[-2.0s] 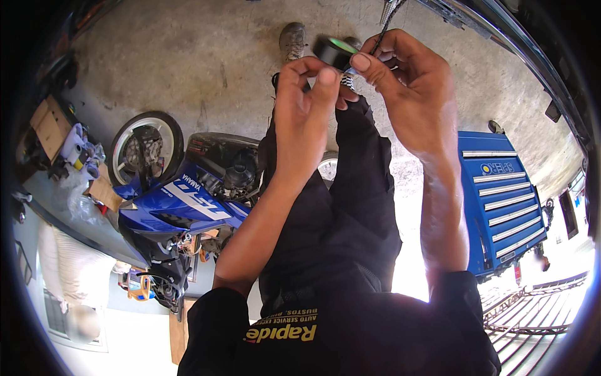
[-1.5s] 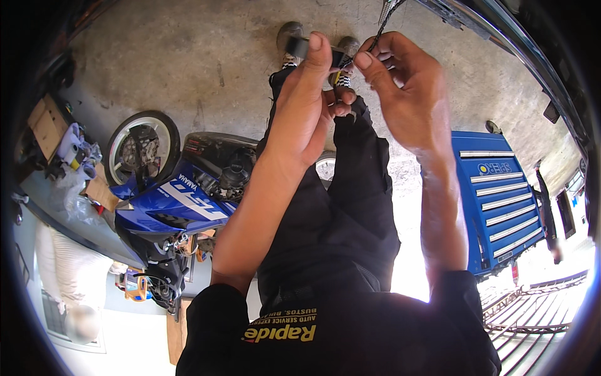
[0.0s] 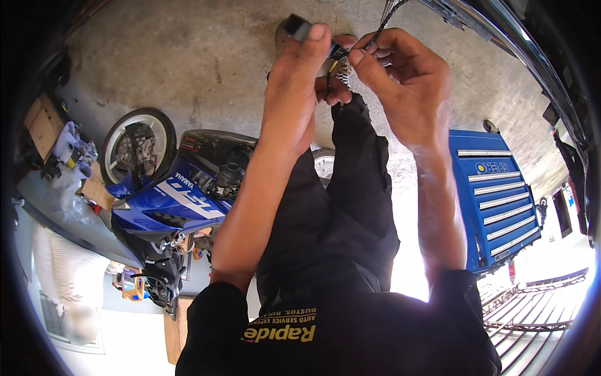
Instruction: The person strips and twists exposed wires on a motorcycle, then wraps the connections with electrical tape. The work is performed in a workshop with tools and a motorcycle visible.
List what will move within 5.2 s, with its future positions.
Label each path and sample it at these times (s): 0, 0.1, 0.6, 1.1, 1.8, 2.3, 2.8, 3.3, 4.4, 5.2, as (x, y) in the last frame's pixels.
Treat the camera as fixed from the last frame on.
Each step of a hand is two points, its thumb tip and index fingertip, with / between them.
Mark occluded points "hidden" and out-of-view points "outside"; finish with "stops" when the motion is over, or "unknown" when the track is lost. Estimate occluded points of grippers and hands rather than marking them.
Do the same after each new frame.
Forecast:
black electrical tape roll: (306, 32) (303, 37) (320, 44) (306, 43) (311, 44) (287, 41) (279, 59) (307, 28) (319, 44) (325, 39)
black wire harness with connector: (349, 53) (349, 51) (345, 65) (337, 60) (342, 61) (322, 42) (334, 46) (330, 56) (337, 62) (339, 59)
left hand: (319, 27)/(333, 31) (307, 40)/(314, 26) (320, 82)/(313, 64) (314, 38)/(341, 56) (289, 53)/(311, 48) (289, 42)/(307, 40) (308, 90)/(278, 43) (287, 60)/(294, 45) (326, 64)/(313, 51) (327, 69)/(315, 56)
right hand: (351, 54)/(357, 54) (354, 51)/(359, 54) (352, 58)/(354, 57) (340, 54)/(353, 56) (347, 56)/(354, 52) (351, 47)/(359, 41) (333, 40)/(340, 46) (333, 48)/(340, 45) (340, 50)/(347, 48) (335, 68)/(339, 49)

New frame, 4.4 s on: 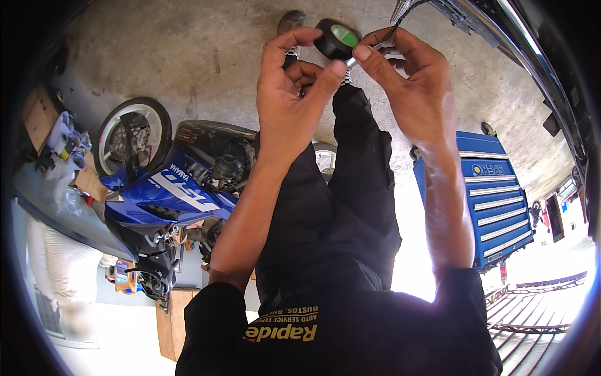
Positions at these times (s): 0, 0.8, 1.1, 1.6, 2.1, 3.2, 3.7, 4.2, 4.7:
black electrical tape roll: (336, 40) (339, 36) (326, 62) (370, 71) (350, 35) (357, 37) (377, 74) (349, 29) (366, 51)
black wire harness with connector: (353, 60) (353, 57) (359, 54) (351, 45) (353, 53) (360, 41) (369, 44) (367, 44) (367, 38)
left hand: (342, 62)/(329, 47) (342, 67)/(329, 52) (336, 63)/(330, 50) (334, 60)/(334, 59) (342, 64)/(334, 71) (349, 61)/(340, 71) (339, 55)/(342, 59) (349, 59)/(360, 72) (343, 46)/(348, 55)
right hand: (358, 49)/(363, 46) (348, 66)/(353, 47) (345, 53)/(340, 17) (335, 90)/(365, 56) (351, 64)/(359, 42) (361, 63)/(365, 44) (396, 32)/(363, 6) (357, 54)/(360, 32) (348, 49)/(364, 16)

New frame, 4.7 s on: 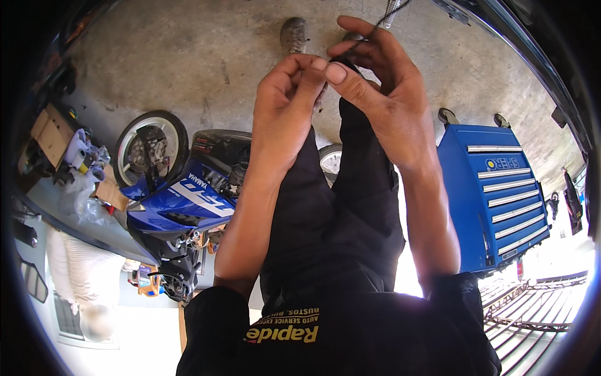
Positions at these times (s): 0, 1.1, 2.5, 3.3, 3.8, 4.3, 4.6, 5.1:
black electrical tape roll: (346, 68) (344, 70) (346, 72) (331, 41) (342, 90) (437, 36) (484, 181) (483, 248)
black wire harness with connector: (347, 53) (350, 60) (349, 72) (360, 64) (360, 29) hidden hidden hidden
left hand: (324, 65)/(332, 72) (325, 67)/(334, 78) (297, 41)/(341, 66) (343, 75)/(326, 49) (347, 49)/(345, 61) (440, 10)/(437, 13) outside outside
right hand: (324, 71)/(342, 30) (357, 67)/(349, 49) (357, 65)/(359, 58) (358, 65)/(363, 58) (356, 53)/(377, 53) (468, 25)/(446, 32) unknown

